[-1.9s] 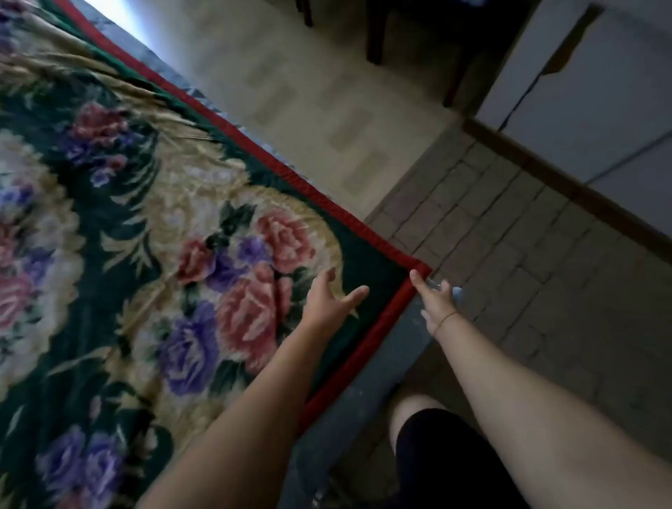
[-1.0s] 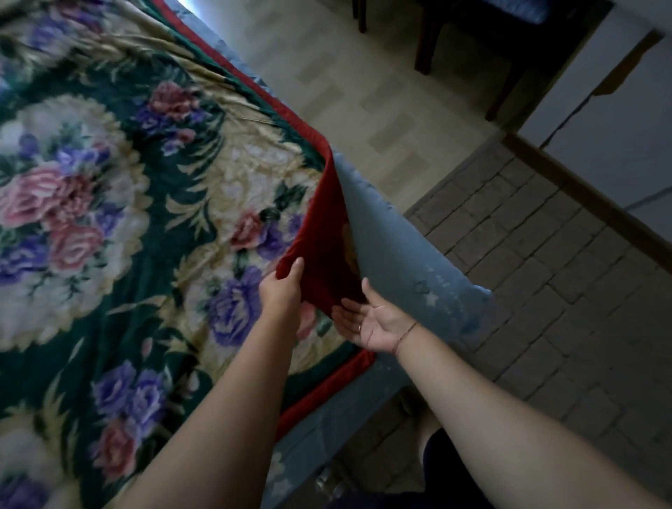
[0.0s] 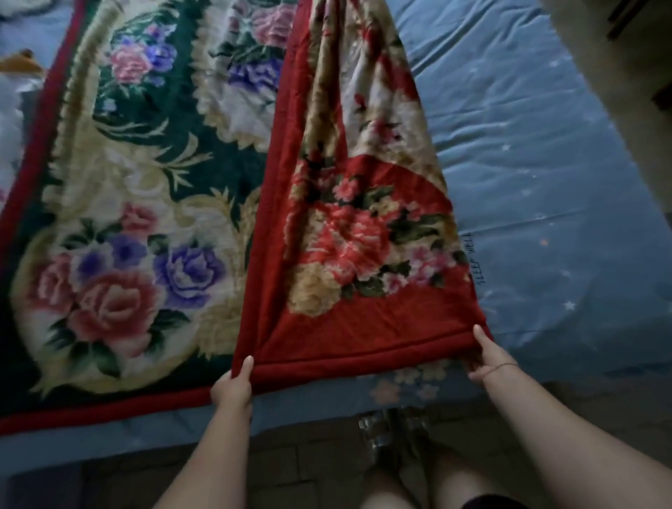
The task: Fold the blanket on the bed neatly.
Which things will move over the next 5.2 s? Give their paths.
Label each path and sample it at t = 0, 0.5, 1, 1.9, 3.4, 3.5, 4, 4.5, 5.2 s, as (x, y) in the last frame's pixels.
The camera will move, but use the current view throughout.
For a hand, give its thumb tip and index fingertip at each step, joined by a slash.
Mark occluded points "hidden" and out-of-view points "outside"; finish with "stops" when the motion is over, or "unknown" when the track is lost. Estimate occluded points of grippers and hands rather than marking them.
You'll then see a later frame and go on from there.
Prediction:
red and green floral blanket: (242, 168) (250, 180) (246, 181) outside stops
left hand: (253, 356)/(253, 366) (241, 388)/(239, 400) (234, 322)/(224, 328) (309, 276)/(283, 268) outside outside outside outside outside
right hand: (468, 321)/(468, 330) (456, 337)/(458, 348) (450, 312)/(457, 316) (454, 282)/(507, 262) outside outside outside outside outside

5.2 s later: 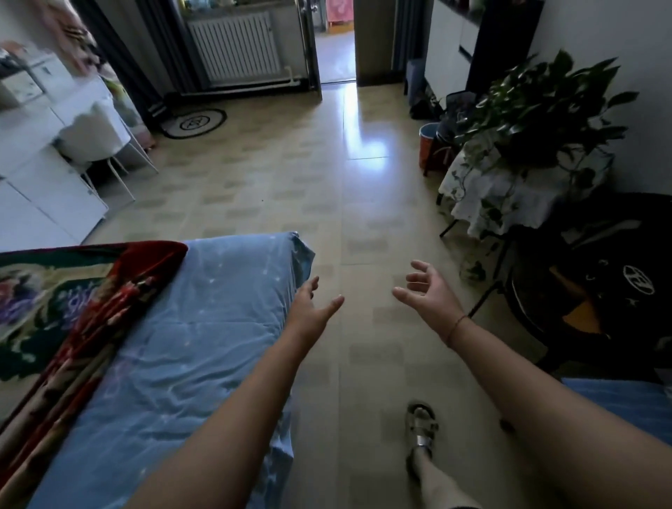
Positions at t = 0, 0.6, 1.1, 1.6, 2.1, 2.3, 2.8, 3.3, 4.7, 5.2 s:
red and green floral blanket: (58, 341) (58, 341) (58, 341) (58, 341) (58, 341) outside outside (13, 376) outside (8, 387)
left hand: (342, 297)/(317, 276) (288, 171)/(269, 171) (239, 133)/(222, 137) (188, 147)/(173, 159) (121, 185)/(111, 197) (111, 199)/(106, 216) (119, 228)/(133, 238) (125, 245)/(139, 251) (119, 243)/(116, 232) (136, 250)/(150, 251)
right hand: (392, 290)/(410, 263) (308, 152)/(313, 142) (256, 116)/(258, 111) (190, 128)/(185, 128) (118, 163)/(112, 168) (113, 181)/(105, 189) (109, 210)/(120, 218) (106, 231)/(125, 237) (38, 244)/(44, 246) (43, 251)/(46, 253)

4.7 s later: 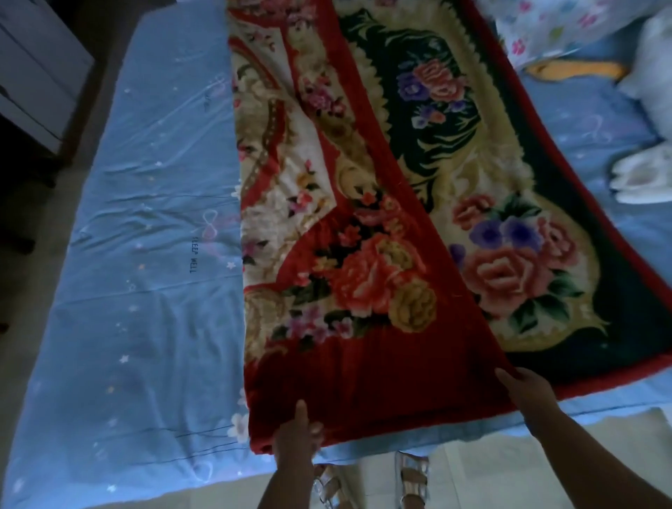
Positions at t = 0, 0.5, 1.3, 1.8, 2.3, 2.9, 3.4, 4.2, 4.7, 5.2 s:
red and green floral blanket: (394, 194) (380, 225) (391, 239) (341, 200) (341, 200) (382, 196) (353, 182) (334, 240) (340, 251) (314, 196)
left hand: (301, 400)/(317, 430) (275, 399)/(266, 412) (275, 389)/(250, 386) (472, 331)/(446, 317) (649, 327)/(619, 322) (670, 268)/(644, 286) (477, 281)/(460, 278) (286, 420)/(277, 431) (305, 420)/(292, 441) (261, 398)/(241, 402)
right hand: (492, 370)/(498, 378) (479, 363)/(492, 371) (489, 386)/(514, 392) (626, 359)/(654, 369) outside (648, 317)/(638, 307) (568, 335)/(551, 336) (477, 391)/(483, 396) (473, 388)/(492, 395) (387, 342)/(424, 317)

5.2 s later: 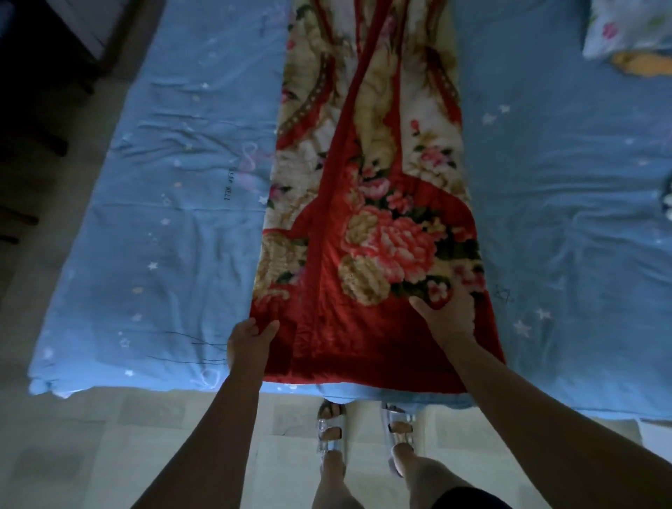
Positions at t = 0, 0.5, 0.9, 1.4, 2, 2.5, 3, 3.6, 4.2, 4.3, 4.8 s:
left hand: (278, 323)/(258, 324) (35, 388)/outside outside outside outside outside outside outside outside outside outside
right hand: (407, 297)/(446, 283) (108, 337)/(146, 261) outside outside outside outside outside outside outside outside outside

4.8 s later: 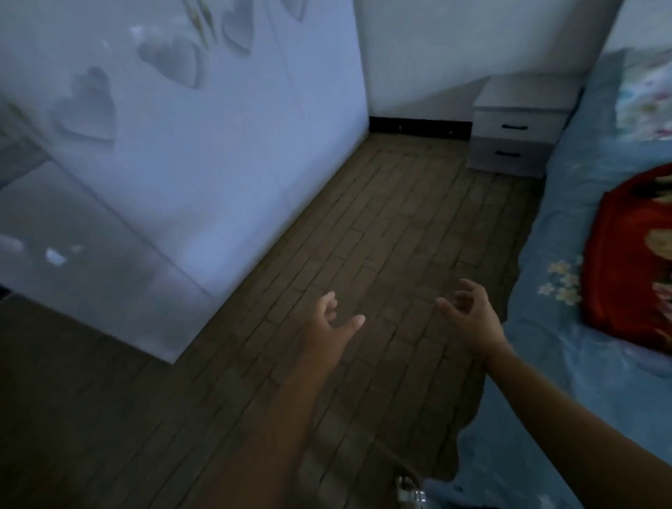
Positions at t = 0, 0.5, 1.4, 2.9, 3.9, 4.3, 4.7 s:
red and green floral blanket: (632, 262) (632, 262) (632, 262) outside outside outside outside
left hand: (361, 315)/(333, 289) (442, 186)/(434, 172) (645, 116)/(638, 118) outside (649, 217)/(655, 208) (639, 212)/(625, 208) (641, 196)/(626, 200)
right hand: (438, 298)/(462, 276) (528, 193)/(553, 196) outside outside (621, 312)/(594, 324) (634, 323)/(621, 326) (641, 316)/(624, 332)

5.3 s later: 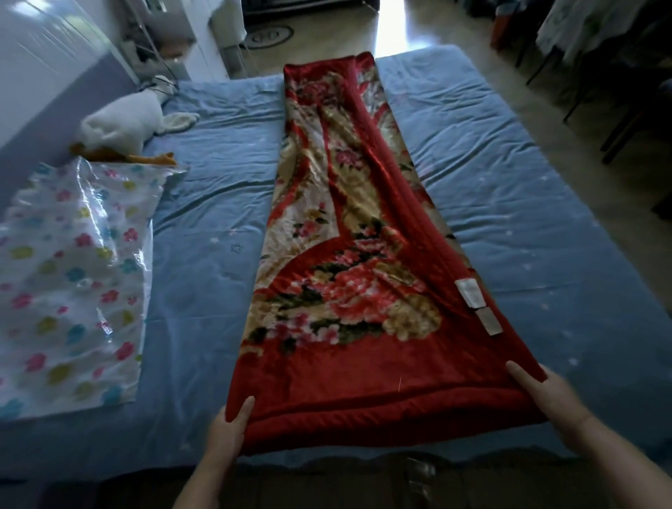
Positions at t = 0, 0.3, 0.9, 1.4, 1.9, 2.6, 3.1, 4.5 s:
red and green floral blanket: (352, 205) (341, 259) (359, 343) (366, 334) (338, 234) (341, 221) (343, 226) (382, 407)
left hand: (254, 398)/(247, 402) (238, 493)/(235, 491) outside outside (187, 252)/(218, 245) (273, 308)/(259, 319) (269, 353)/(269, 362) outside
right hand: (503, 358)/(501, 365) (534, 507)/(523, 476) outside outside (506, 221)/(512, 205) (419, 299)/(456, 287) (432, 319)/(452, 339) outside

